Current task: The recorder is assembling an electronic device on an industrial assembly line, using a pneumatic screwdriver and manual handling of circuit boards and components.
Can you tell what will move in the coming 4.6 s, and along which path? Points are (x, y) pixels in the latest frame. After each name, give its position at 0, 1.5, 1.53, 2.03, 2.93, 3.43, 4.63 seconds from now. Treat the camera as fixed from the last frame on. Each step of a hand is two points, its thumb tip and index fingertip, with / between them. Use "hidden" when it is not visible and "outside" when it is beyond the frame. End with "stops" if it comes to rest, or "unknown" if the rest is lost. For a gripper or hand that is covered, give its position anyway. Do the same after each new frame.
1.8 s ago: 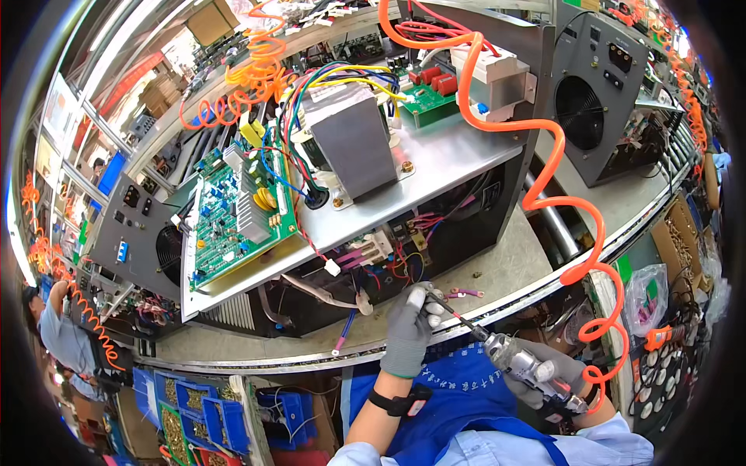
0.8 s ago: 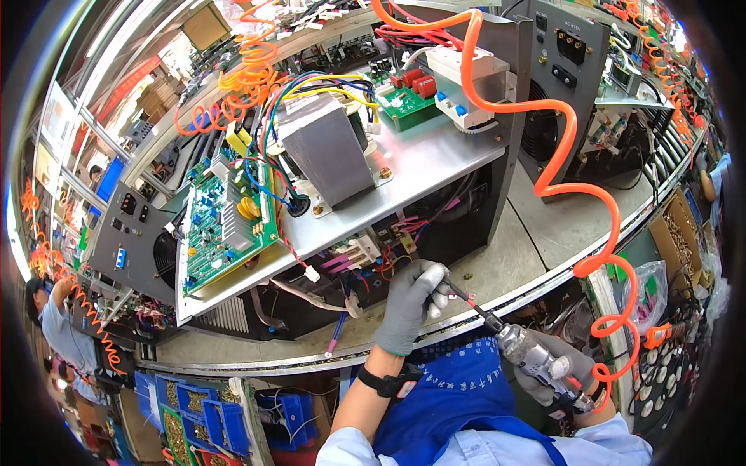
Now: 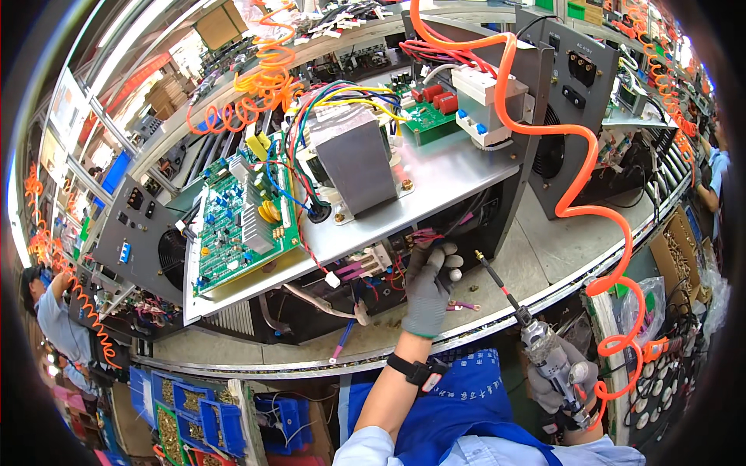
silver pneumatic screwdriver: (550, 359) (524, 366) (522, 365) (510, 363) (510, 360) (519, 361) (527, 353)
orange coiled air hose: (564, 210) (538, 206) (537, 206) (522, 204) (523, 206) (538, 202) (538, 183)
left hand: (435, 251)/(435, 238) (427, 263)/(424, 255) (426, 263)/(424, 255) (413, 263)/(425, 261) (422, 262)/(433, 261) (426, 268)/(428, 257) (431, 253)/(439, 243)
right hand: (577, 374)/(532, 345) (546, 381)/(502, 356) (545, 381)/(501, 357) (519, 378)/(487, 350) (513, 386)/(488, 336) (529, 385)/(496, 339) (537, 376)/(496, 334)

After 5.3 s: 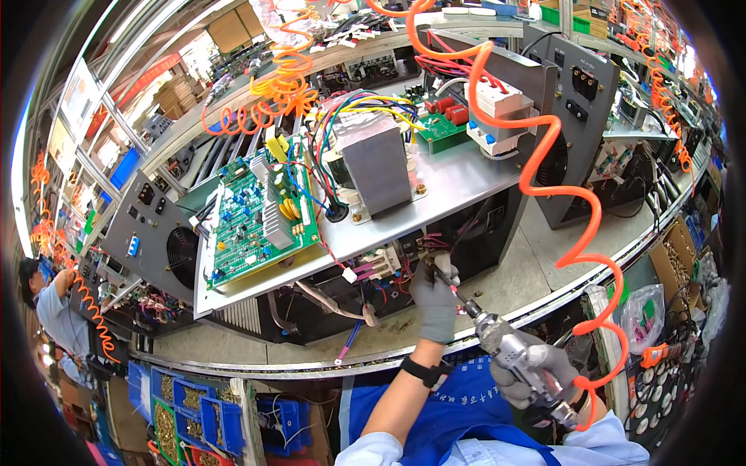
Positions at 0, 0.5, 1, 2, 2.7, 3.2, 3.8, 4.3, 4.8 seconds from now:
silver pneumatic screwdriver: (514, 355) (491, 348) (487, 353) (476, 361) (507, 395) (509, 393) (502, 397) (520, 395) (542, 383)
orange coiled air hose: (528, 189) (494, 191) (499, 210) (465, 219) (517, 242) (515, 242) (508, 246) (515, 247) (531, 255)
left hand: (442, 257)/(443, 257) (429, 256)/(439, 257) (432, 253)/(445, 259) (436, 281)/(437, 278) (414, 330)/(420, 325) (415, 332)/(408, 320) (392, 336)/(393, 330) (432, 332)/(437, 339) (440, 323)/(436, 314)
right hand: (534, 353)/(488, 348) (494, 344)/(469, 338) (489, 355)/(463, 346) (474, 369)/(458, 338) (514, 402)/(481, 386) (514, 399)/(485, 387) (505, 406)/(471, 387) (530, 397)/(492, 393) (564, 387)/(524, 379)

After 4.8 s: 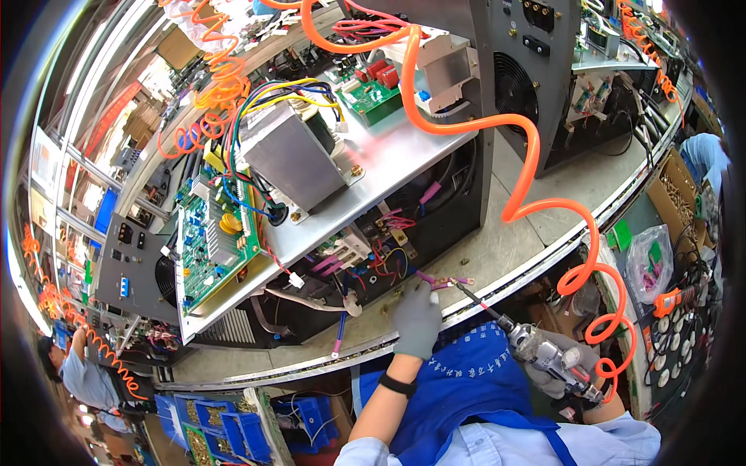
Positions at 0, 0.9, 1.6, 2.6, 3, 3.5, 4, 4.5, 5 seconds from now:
silver pneumatic screwdriver: (544, 354) (495, 333) (469, 328) (507, 363) (506, 369) (535, 369) (553, 351) (555, 347) (561, 352)
orange coiled air hose: (512, 214) (468, 159) (449, 159) (494, 192) (490, 201) (498, 215) (529, 200) (522, 196) (528, 210)
short pink jumper wire: (439, 284) (353, 253) (341, 242) (343, 250) stops
short pink jumper wire: (460, 281) (460, 281) (460, 281) (460, 281) (460, 281) (460, 281) (470, 267) (479, 254) (488, 255)
left hand: (432, 297)/(426, 289) (353, 260)/(352, 248) (350, 258)/(349, 247) (393, 309)/(385, 300) (403, 300)/(416, 300) (435, 289)/(445, 294) (463, 281)/(461, 273) (469, 269)/(470, 254) (485, 256)/(480, 245)
right hand: (568, 359)/(525, 350) (512, 344)/(471, 327) (475, 335)/(441, 315) (510, 371)/(479, 349) (511, 384)/(482, 364) (543, 385)/(507, 361) (575, 365)/(535, 338) (573, 361)/(539, 331) (580, 362)/(549, 337)

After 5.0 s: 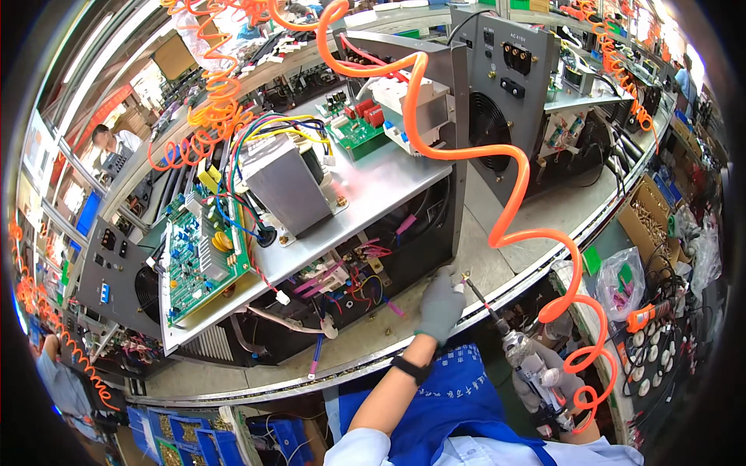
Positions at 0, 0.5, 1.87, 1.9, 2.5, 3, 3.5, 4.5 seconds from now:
silver pneumatic screwdriver: (533, 368) (498, 372) (480, 366) (480, 365) (435, 386) (447, 356) (444, 346) (456, 340)
orange coiled air hose: (498, 240) (477, 219) (477, 196) (478, 195) (434, 227) (437, 210) (432, 196) (438, 193)
short pink jumper wire: (460, 283) (401, 305) (382, 278) (382, 278) (353, 276) (357, 285) (350, 275) (342, 277)
left hand: (458, 284)/(453, 274) (401, 307)/(407, 291) (400, 312)/(406, 297) (400, 312)/(406, 298) (372, 274)/(367, 271) (370, 280)/(366, 272) (371, 274)/(364, 268) (372, 298)/(374, 294)
right hand: (552, 374)/(520, 356) (510, 385)/(474, 359) (483, 412)/(457, 332) (482, 413)/(456, 334) (431, 420)/(412, 359) (439, 382)/(426, 330) (436, 365)/(424, 329) (473, 316)/(443, 343)

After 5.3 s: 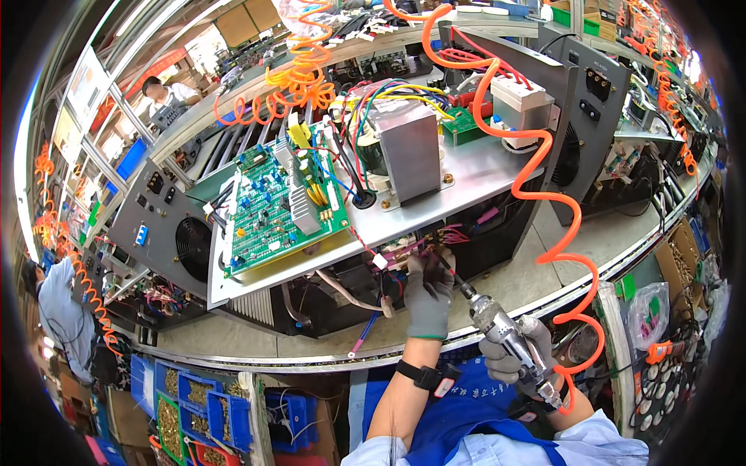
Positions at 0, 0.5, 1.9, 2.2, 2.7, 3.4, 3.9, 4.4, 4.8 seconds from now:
silver pneumatic screwdriver: (508, 337) (506, 336) (482, 349) (484, 350) (517, 365) (580, 277) (567, 260) stops
orange coiled air hose: (519, 193) (518, 193) (501, 205) (498, 205) (496, 212) (494, 161) (464, 150) stops
left hand: (409, 258)/(422, 252) (413, 263)/(416, 257) (414, 259)/(434, 255) (412, 256)/(431, 251) (424, 313)/(429, 305) (403, 327)/(402, 313) (397, 283)/(380, 269) (393, 288)/(391, 274) (397, 287)/(396, 280)
right hand: (528, 315)/(498, 341) (527, 319)/(496, 341) (486, 345)/(462, 337) (484, 342)/(465, 331) (505, 363)/(500, 344) (571, 262)/(573, 261) (555, 238)/(572, 228) (531, 91)/(516, 54) (550, 96)/(537, 67)

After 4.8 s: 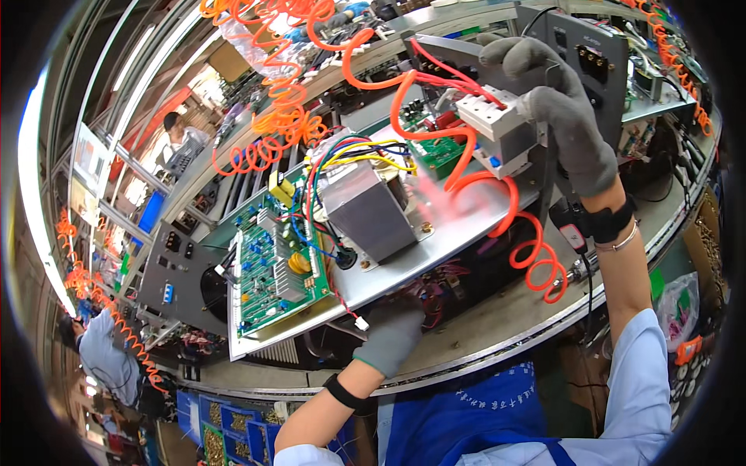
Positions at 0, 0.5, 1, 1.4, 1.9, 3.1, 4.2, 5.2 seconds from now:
open metal chassis with circuit boards and transformer: (386, 264) (386, 264) (384, 262) (385, 263) (390, 252) (371, 254) (380, 254) (380, 254)
left hand: (409, 317)/(409, 311) (414, 309)/(411, 299) (420, 299)/(408, 310) (405, 312)/(404, 300) (406, 331)/(394, 322) (224, 342)/(212, 329) (428, 312)/(432, 317) (424, 335)/(437, 330)
right hand: (533, 104)/(509, 72) (528, 100)/(507, 72) (526, 98)/(505, 72) (529, 99)/(508, 73) (527, 91)/(509, 67) (505, 109)/(482, 65) (502, 331)/(501, 326) (448, 361)/(447, 350)

